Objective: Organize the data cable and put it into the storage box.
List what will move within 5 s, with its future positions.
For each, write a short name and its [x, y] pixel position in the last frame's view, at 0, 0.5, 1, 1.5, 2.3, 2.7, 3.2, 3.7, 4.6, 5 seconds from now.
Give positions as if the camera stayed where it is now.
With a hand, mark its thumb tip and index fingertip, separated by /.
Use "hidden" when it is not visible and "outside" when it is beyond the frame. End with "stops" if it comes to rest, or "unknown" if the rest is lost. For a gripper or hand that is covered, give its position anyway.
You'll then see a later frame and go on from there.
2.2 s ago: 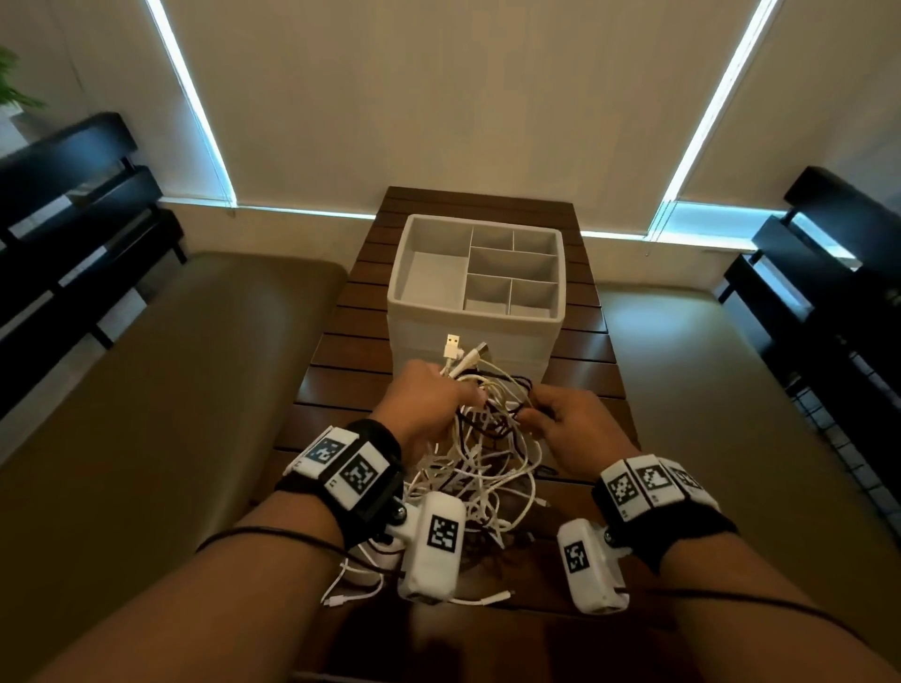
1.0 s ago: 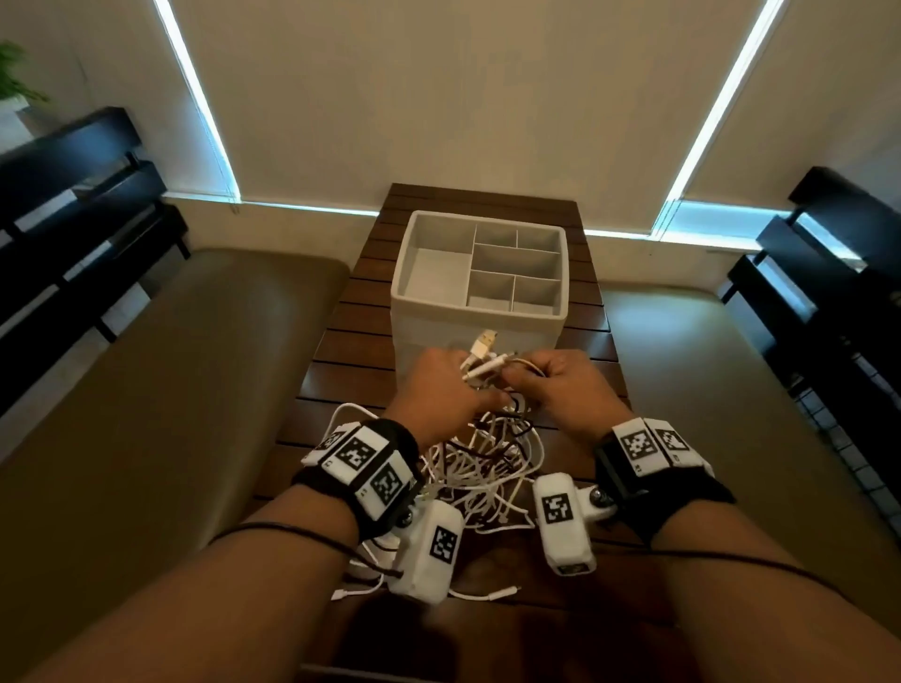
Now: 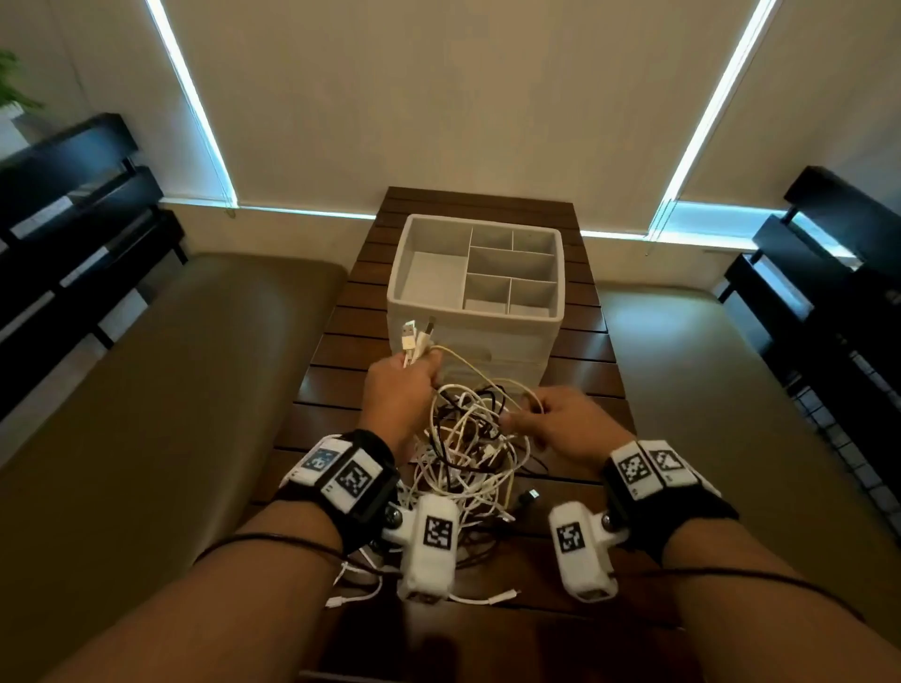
bunch of white USB cables: [417, 345] [477, 348] [452, 316] [374, 313] [323, 216] [361, 218] [443, 315] [466, 348] [383, 254] [391, 317]
tangle of white and black cables: [472, 448] [489, 470] [487, 480] [481, 480] [481, 480] [481, 480] [481, 480] [483, 477] [498, 485] [498, 488]
left hand: [439, 352]/[443, 373] [510, 376]/[494, 365] [470, 343]/[475, 346] [402, 321]/[412, 324] [341, 218]/[365, 253] [388, 219]/[405, 267] [467, 326]/[461, 346] [478, 358]/[466, 355] [415, 259]/[415, 280] [404, 335]/[396, 343]
right hand: [501, 415]/[520, 434] [499, 387]/[512, 399] [503, 407]/[507, 423] [554, 389]/[539, 391] [537, 389]/[540, 365] [409, 372]/[423, 380] [463, 312]/[467, 317] [486, 373]/[477, 378] [512, 398]/[513, 409] [539, 306]/[525, 315]

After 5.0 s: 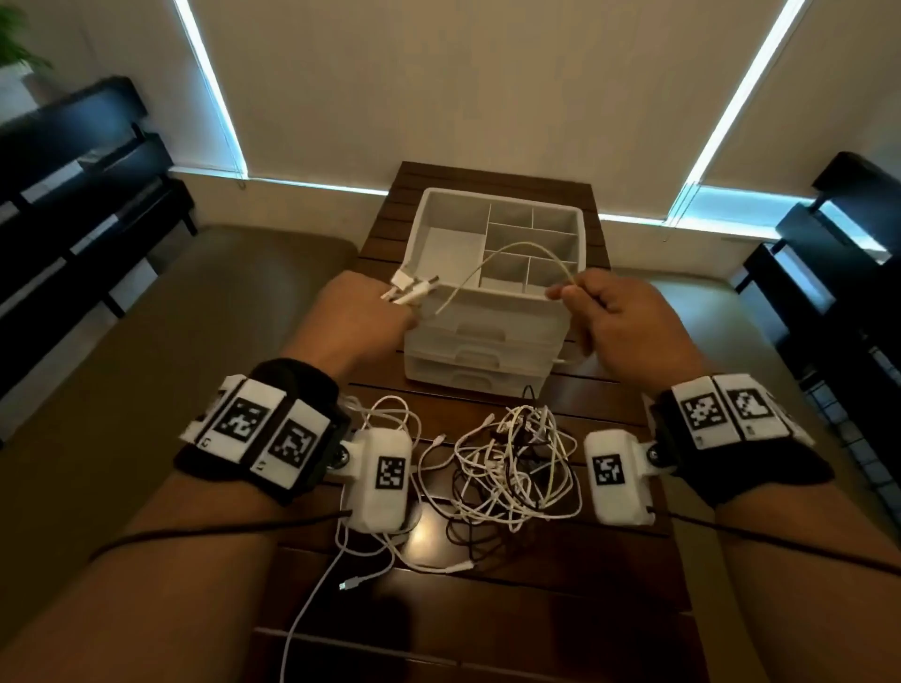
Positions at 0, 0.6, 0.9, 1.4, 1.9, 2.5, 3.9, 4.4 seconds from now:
bunch of white USB cables: [408, 290] [362, 291] [346, 348] [369, 354] [377, 378] [405, 375] [472, 337] [491, 310]
tangle of white and black cables: [515, 468] [515, 468] [523, 429] [467, 415] [517, 450] [538, 430] [514, 420] [523, 413]
left hand: [420, 309]/[412, 318] [382, 312]/[385, 344] [363, 367]/[353, 401] [384, 369]/[375, 402] [401, 389]/[387, 423] [417, 387]/[404, 420] [493, 344]/[485, 366] [507, 321]/[512, 338]
right hand: [563, 283]/[548, 293] [472, 616]/[457, 628] [449, 428]/[439, 431] [483, 390]/[478, 390] [549, 436]/[567, 411] [483, 427]/[490, 432] [512, 354]/[516, 356] [517, 332]/[524, 330]

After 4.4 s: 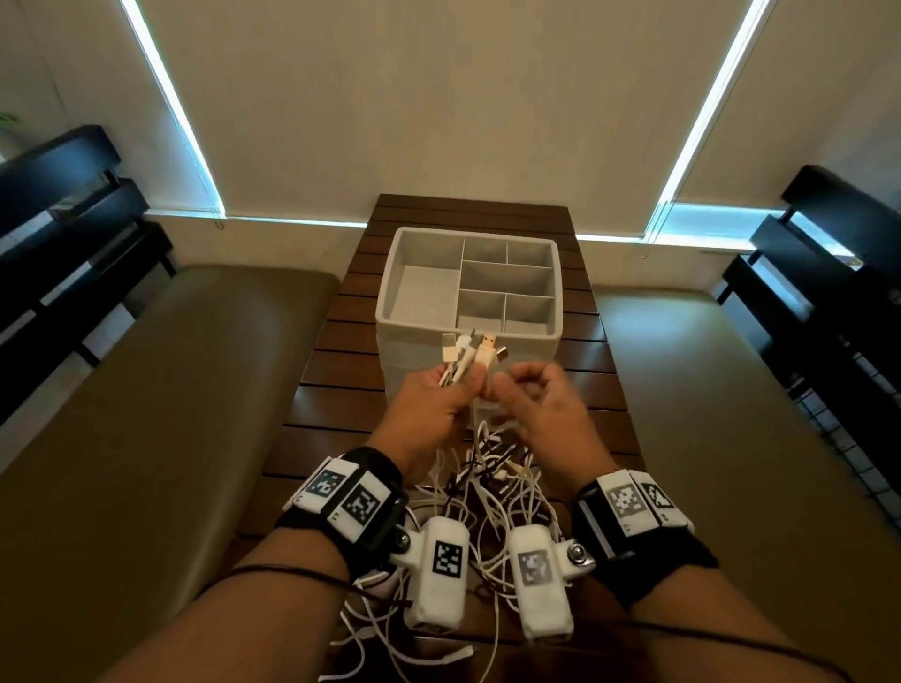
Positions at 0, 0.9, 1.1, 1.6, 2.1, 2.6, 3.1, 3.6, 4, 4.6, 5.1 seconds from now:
bunch of white USB cables: [465, 359] [359, 289] [442, 358] [390, 296] [473, 398] [288, 297] [472, 399] [477, 392] [412, 309] [406, 334] [444, 398]
tangle of white and black cables: [500, 479] [488, 517] [455, 507] [477, 565] [452, 510] [474, 504] [466, 512] [469, 519] [470, 508] [462, 510] [441, 514]
left hand: [482, 370]/[488, 388] [393, 296]/[367, 344] [452, 371]/[442, 388] [412, 313]/[403, 346] [484, 414]/[454, 419] [329, 317]/[324, 309] [483, 423]/[479, 420] [485, 413]/[484, 418] [425, 322]/[422, 330] [413, 363]/[412, 355] [456, 424]/[443, 421]
right hand: [492, 381]/[501, 376] [465, 429]/[470, 446] [456, 392]/[444, 399] [468, 455]/[471, 462] [467, 421]/[454, 413] [496, 431]/[514, 437] [486, 423]/[486, 425] [481, 430]/[485, 421] [491, 423]/[500, 435] [464, 405]/[469, 414] [462, 408]/[470, 406]

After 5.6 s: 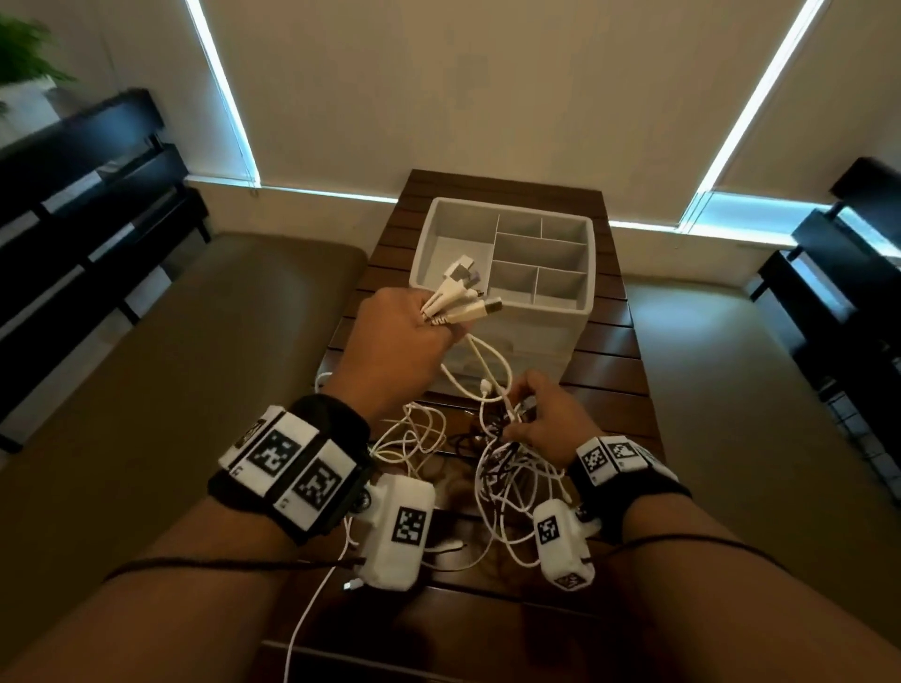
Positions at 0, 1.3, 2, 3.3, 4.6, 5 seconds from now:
bunch of white USB cables: [456, 296] [358, 251] [493, 408] [474, 414] [465, 408] [483, 425]
tangle of white and black cables: [514, 479] [494, 495] [519, 474] [520, 439] [522, 432] [529, 440]
left hand: [468, 315]/[455, 339] [379, 266]/[370, 270] [502, 430]/[498, 442] [506, 437]/[498, 427] [484, 434]/[485, 411] [499, 464]/[500, 445]
right hand: [504, 434]/[511, 400] [510, 432]/[513, 454] [524, 385]/[524, 413] [607, 376]/[598, 390] [560, 425]/[563, 427] [568, 442]/[570, 438]

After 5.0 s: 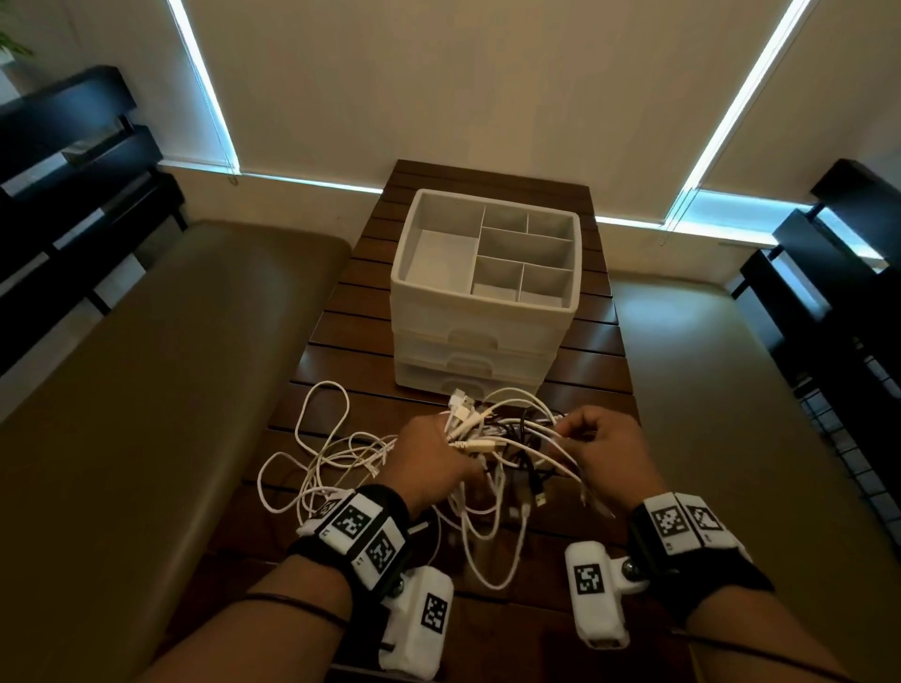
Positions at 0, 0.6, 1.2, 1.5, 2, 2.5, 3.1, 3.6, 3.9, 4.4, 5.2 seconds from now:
bunch of white USB cables: [466, 425] [444, 426] [410, 396] [374, 251] [299, 209] [321, 208] [429, 274] [316, 190] [426, 264] [261, 88] [180, 147]
tangle of white and black cables: [511, 448] [487, 473] [494, 478] [494, 478] [494, 478] [494, 478] [560, 492] [481, 510] [442, 438] [486, 464] [490, 467]
left hand: [482, 466]/[483, 447] [466, 462]/[461, 461] [437, 410]/[429, 412] [400, 256]/[397, 297] [331, 204]/[332, 258] [355, 203]/[361, 260] [457, 293]/[443, 319] [372, 221]/[313, 181] [463, 281]/[445, 291] [316, 84]/[296, 152] [236, 172]/[242, 208]
right hand: [552, 443]/[554, 440] [548, 469]/[546, 453] [555, 405]/[555, 412] [524, 424]/[533, 399] [410, 390]/[406, 392] [380, 373]/[385, 370] [460, 281]/[457, 283] [457, 330]/[438, 342] [460, 313]/[458, 318] [470, 409]/[471, 415] [530, 565]/[523, 571]

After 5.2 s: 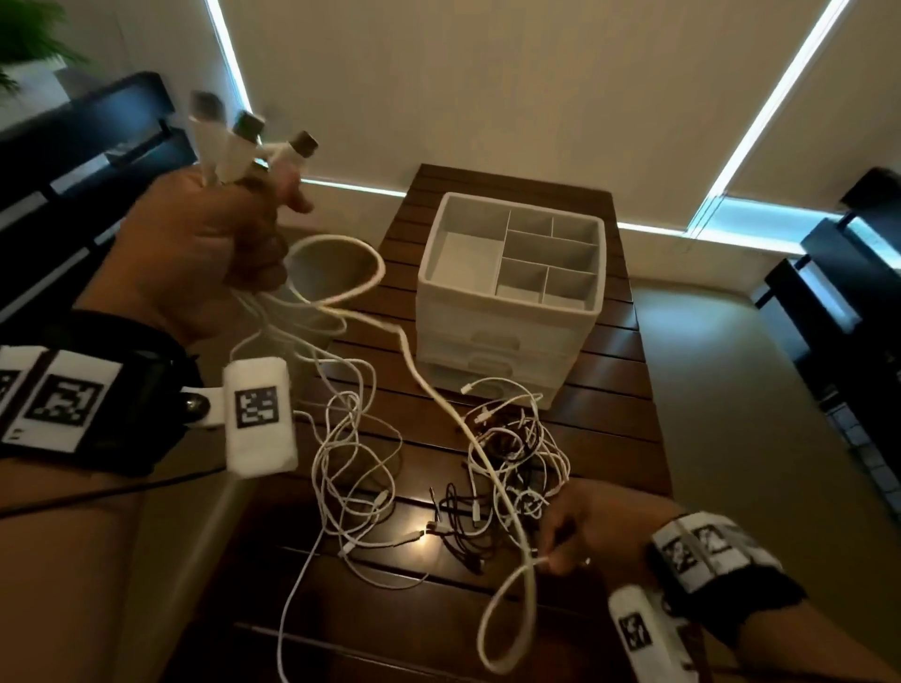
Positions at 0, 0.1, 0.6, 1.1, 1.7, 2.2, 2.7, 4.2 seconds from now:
bunch of white USB cables: [239, 148] [234, 151] [325, 310] [354, 386] [336, 379] [312, 365] [355, 340] [432, 322]
tangle of white and black cables: [514, 465] [514, 465] [514, 465] [516, 435] [505, 425] [512, 441] [508, 425] [490, 468]
left hand: [288, 172]/[293, 204] [282, 182]/[290, 220] [353, 339]/[322, 366] [379, 411]/[347, 434] [359, 400]/[334, 427] [336, 385]/[312, 416] [380, 346]/[365, 375] [443, 314]/[463, 352]
right hand: [549, 559]/[542, 564] [537, 582]/[529, 578] [473, 550]/[443, 547] [477, 473]/[477, 478] [474, 465]/[468, 452] [463, 500]/[457, 498] [475, 452]/[480, 459] [464, 428]/[473, 432]

